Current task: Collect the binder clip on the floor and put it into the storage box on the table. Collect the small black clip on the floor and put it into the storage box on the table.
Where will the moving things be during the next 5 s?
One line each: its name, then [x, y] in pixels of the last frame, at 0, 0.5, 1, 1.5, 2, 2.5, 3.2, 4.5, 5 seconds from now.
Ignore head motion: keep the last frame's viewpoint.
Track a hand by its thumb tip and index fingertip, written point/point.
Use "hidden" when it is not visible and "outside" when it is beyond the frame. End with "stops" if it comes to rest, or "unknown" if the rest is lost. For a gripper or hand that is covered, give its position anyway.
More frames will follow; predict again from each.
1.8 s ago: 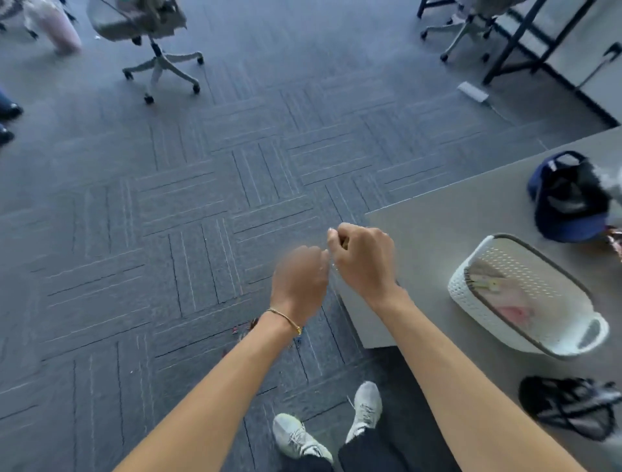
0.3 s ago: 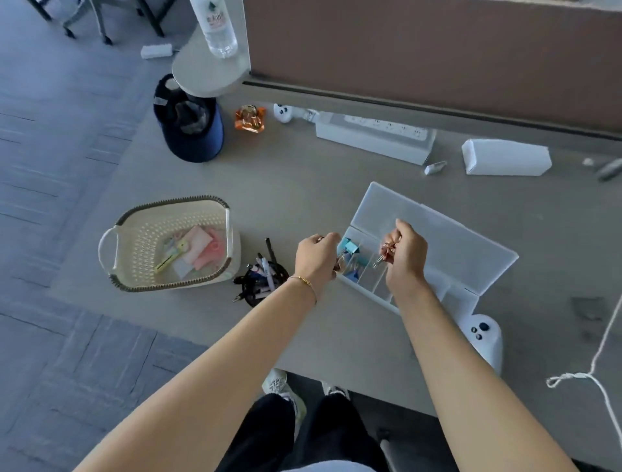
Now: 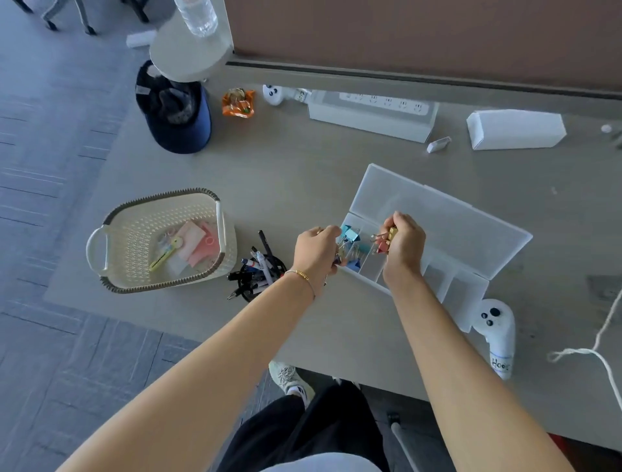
bunch of pink and yellow binder clips: [384, 240] [374, 242] [374, 258] [374, 258] [374, 258] [374, 258] [374, 258] [374, 258] hidden
bunch of mixed-colour binder clips: [339, 258] [340, 258] [341, 260] [353, 258] [360, 258] [378, 259] hidden [251, 387] hidden
left hand: [335, 237]/[334, 242] [335, 237]/[337, 243] [336, 240]/[337, 245] [347, 241]/[352, 243] [351, 242]/[353, 239] [380, 233]/[386, 235] [375, 255]/[375, 256] [26, 452]/[55, 410] outside
right hand: [394, 221]/[389, 228] [389, 224]/[374, 218] [389, 235]/[379, 225] [372, 251]/[369, 244] [396, 258]/[382, 246] [405, 257]/[391, 244] [396, 255]/[389, 247] [111, 398]/[84, 388] outside

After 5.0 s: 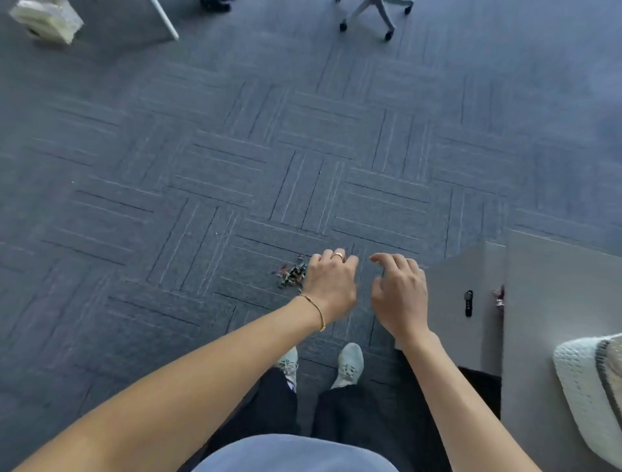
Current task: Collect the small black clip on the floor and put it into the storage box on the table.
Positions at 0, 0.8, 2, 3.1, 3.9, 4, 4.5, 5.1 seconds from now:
left hand: [350, 279]/[351, 264] [290, 289]/[291, 280] [293, 268]/[295, 266] [312, 269]/[311, 265] [297, 266]/[296, 271] [296, 270]/[296, 275] [293, 269]/[289, 274] [292, 281]/[284, 278]
right hand: [383, 283]/[376, 262] [316, 279]/[309, 267] [304, 266]/[306, 261] [316, 267]/[318, 269] [300, 275]/[302, 271] [302, 277]/[303, 274] [307, 267]/[305, 269] [304, 265]/[302, 268]

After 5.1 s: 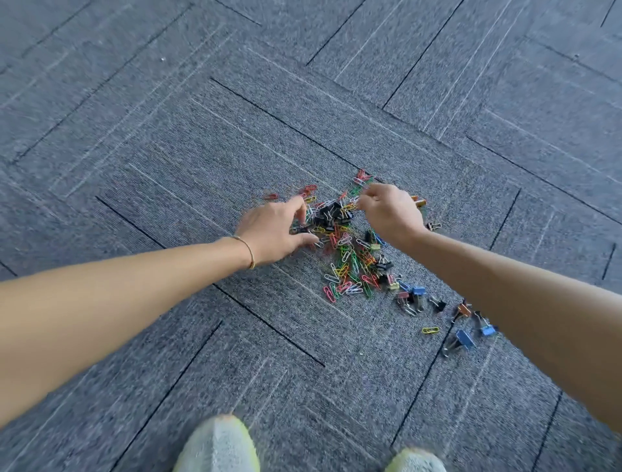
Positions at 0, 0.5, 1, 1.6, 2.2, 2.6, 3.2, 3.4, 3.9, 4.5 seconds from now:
handful of small black and pink clips: hidden hidden [289, 215] hidden hidden [300, 191] [294, 203] [293, 202] [291, 200] [289, 198]
left hand: [318, 233]/[298, 217] [328, 224]/[302, 229] [301, 191]/[292, 206] [334, 190]/[331, 185] [322, 179]/[324, 189] [298, 182]/[303, 186] [310, 186]/[322, 187] [322, 189]/[310, 198] [332, 208]/[327, 198] [306, 184]/[309, 191]
right hand: [369, 198]/[360, 208] [333, 214]/[354, 219] [344, 204]/[357, 201] [368, 201]/[376, 203] [338, 196]/[343, 199] [330, 204]/[331, 198] [334, 209]/[334, 201] [337, 211]/[342, 205] [370, 190]/[369, 201] [342, 214]/[361, 225]

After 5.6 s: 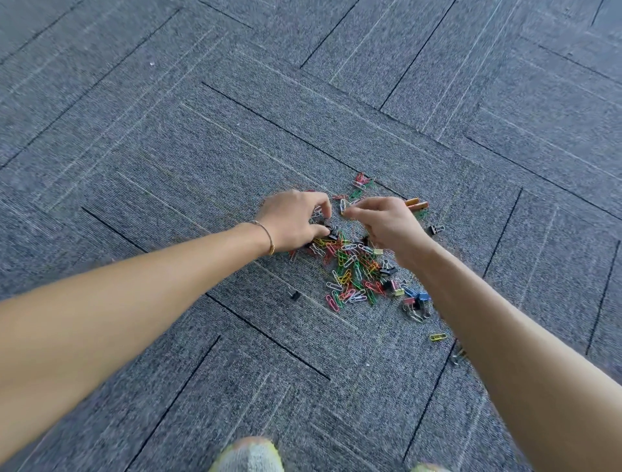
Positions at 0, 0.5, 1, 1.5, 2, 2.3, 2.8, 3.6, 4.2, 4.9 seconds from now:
handful of small black and pink clips: hidden [291, 207] [286, 214] [281, 220] [276, 227] [273, 256] [308, 265] [409, 290] hidden hidden
handful of small black binder clips: hidden hidden hidden hidden hidden hidden [357, 236] [530, 300] [533, 307] [536, 313]
small black binder clip: hidden hidden hidden hidden hidden hidden hidden [463, 327] [446, 310] hidden
left hand: [333, 227]/[327, 214] [303, 196]/[297, 205] [313, 226]/[300, 228] [319, 234]/[309, 227] [287, 211]/[287, 223] [292, 244]/[298, 259] [315, 302]/[282, 286] [420, 279]/[413, 308] [409, 286]/[392, 300] [430, 307]/[410, 295]
right hand: [351, 210]/[347, 216] [328, 225]/[333, 214] [332, 214]/[336, 221] [347, 210]/[340, 222] [327, 231]/[331, 226] [330, 216]/[329, 224] [349, 199]/[357, 228] [464, 266]/[504, 292] [440, 308]/[457, 297] [529, 271]/[528, 309]

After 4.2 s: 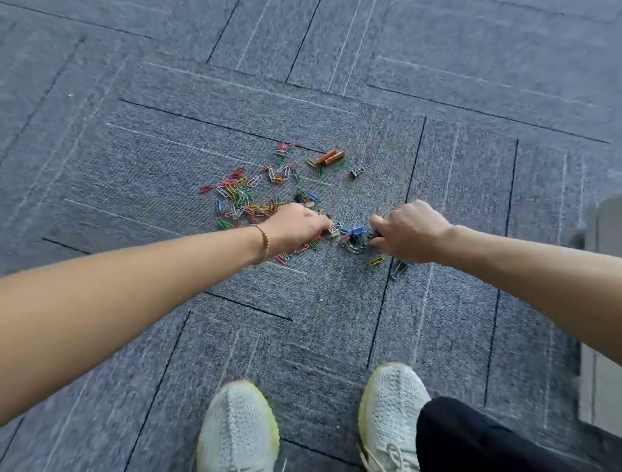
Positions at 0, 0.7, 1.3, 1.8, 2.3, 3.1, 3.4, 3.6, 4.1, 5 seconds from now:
handful of small black and pink clips: hidden hidden [315, 231] hidden hidden [278, 218] [276, 228] hidden hidden [289, 219]
handful of small black binder clips: [418, 206] [427, 212] hidden hidden [369, 223] hidden hidden hidden [364, 204] [377, 202]
left hand: [331, 223]/[314, 236] [361, 238]/[342, 233] [330, 204]/[325, 220] [326, 214]/[314, 217] [330, 223]/[320, 223] [281, 198]/[288, 206] [292, 193]/[280, 212] [314, 202]/[301, 215] [316, 197]/[304, 207] [298, 186]/[296, 209]
right hand: [369, 236]/[383, 224] [415, 180]/[420, 210] [351, 237]/[350, 224] [356, 236]/[361, 234] [360, 212]/[360, 223] [318, 214]/[332, 210] [324, 218]/[334, 214] [334, 209]/[338, 215] [352, 199]/[336, 197] [325, 203]/[325, 206]

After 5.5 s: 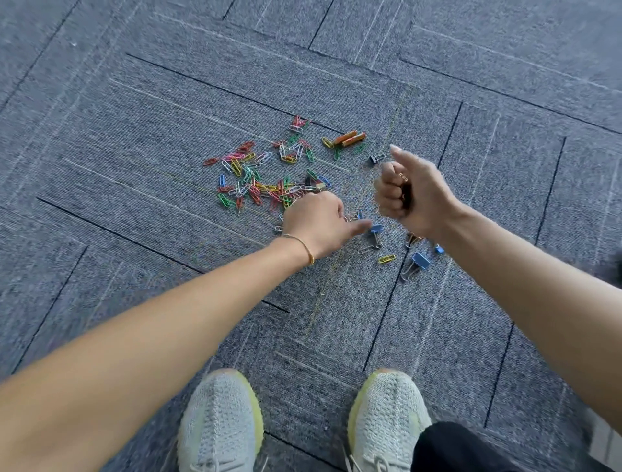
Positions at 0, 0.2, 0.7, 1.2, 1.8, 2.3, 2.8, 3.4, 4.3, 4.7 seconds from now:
handful of small black and pink clips: hidden hidden hidden [296, 197] [307, 190] [316, 184] [287, 183] hidden hidden hidden
handful of small black binder clips: [405, 194] [405, 194] hidden hidden [399, 191] hidden hidden [380, 180] [394, 179] [423, 172]
left hand: [378, 218]/[331, 228] [371, 222]/[331, 223] [320, 203]/[329, 219] [310, 169]/[318, 181] [336, 175]/[309, 183] [327, 165]/[335, 176] [302, 150]/[304, 164] [311, 156]/[293, 180] [319, 178]/[309, 173] [338, 152]/[337, 166]
right hand: [386, 155]/[399, 180] [379, 161]/[394, 180] [345, 217]/[353, 206] [346, 189]/[346, 197] [375, 150]/[393, 173] [375, 162]/[376, 149] [373, 142]/[375, 147] [355, 150]/[372, 165] [375, 151]/[387, 166] [405, 139]/[416, 157]

